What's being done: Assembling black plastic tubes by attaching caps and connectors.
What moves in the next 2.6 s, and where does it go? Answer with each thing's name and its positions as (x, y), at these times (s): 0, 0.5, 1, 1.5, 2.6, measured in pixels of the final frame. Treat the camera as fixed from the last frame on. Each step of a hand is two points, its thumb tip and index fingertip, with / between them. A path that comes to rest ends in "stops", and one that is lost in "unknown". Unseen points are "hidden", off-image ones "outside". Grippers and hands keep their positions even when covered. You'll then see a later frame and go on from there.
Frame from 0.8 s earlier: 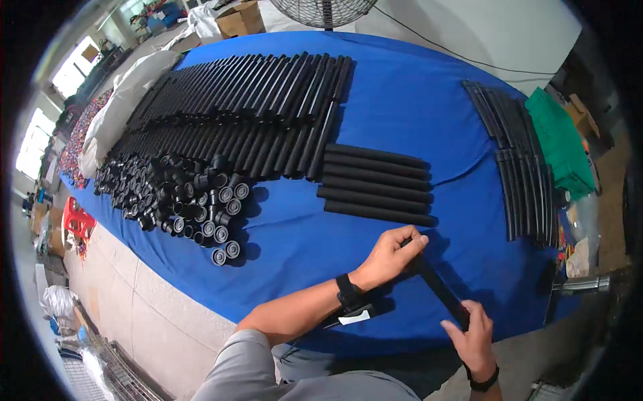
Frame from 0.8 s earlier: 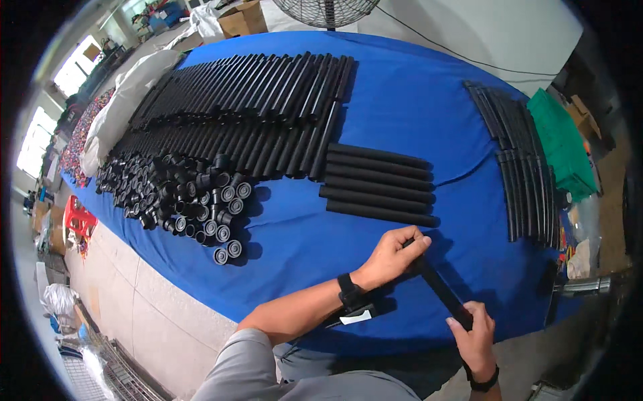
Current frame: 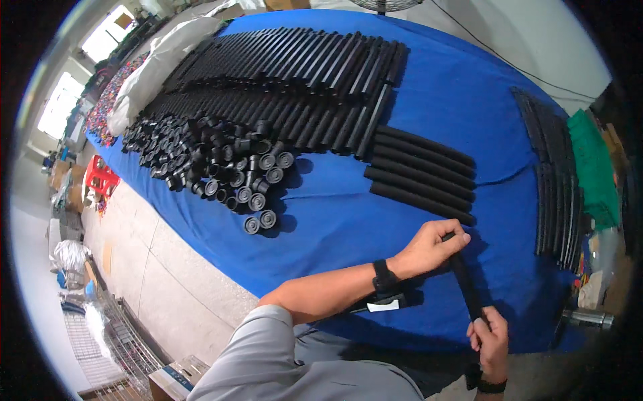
black plastic tube with end cap: (467, 285) (462, 289) (530, 236) (572, 133) hidden
left hand: (468, 237)/(458, 249) (458, 237)/(452, 247) (459, 240)/(464, 219) (457, 270)/(463, 259) (464, 278)/(447, 286)
right hand: (474, 325)/(478, 315) (467, 322)/(474, 311) (548, 269)/(538, 279) (568, 145)/(576, 149) (530, 172)/(536, 153)

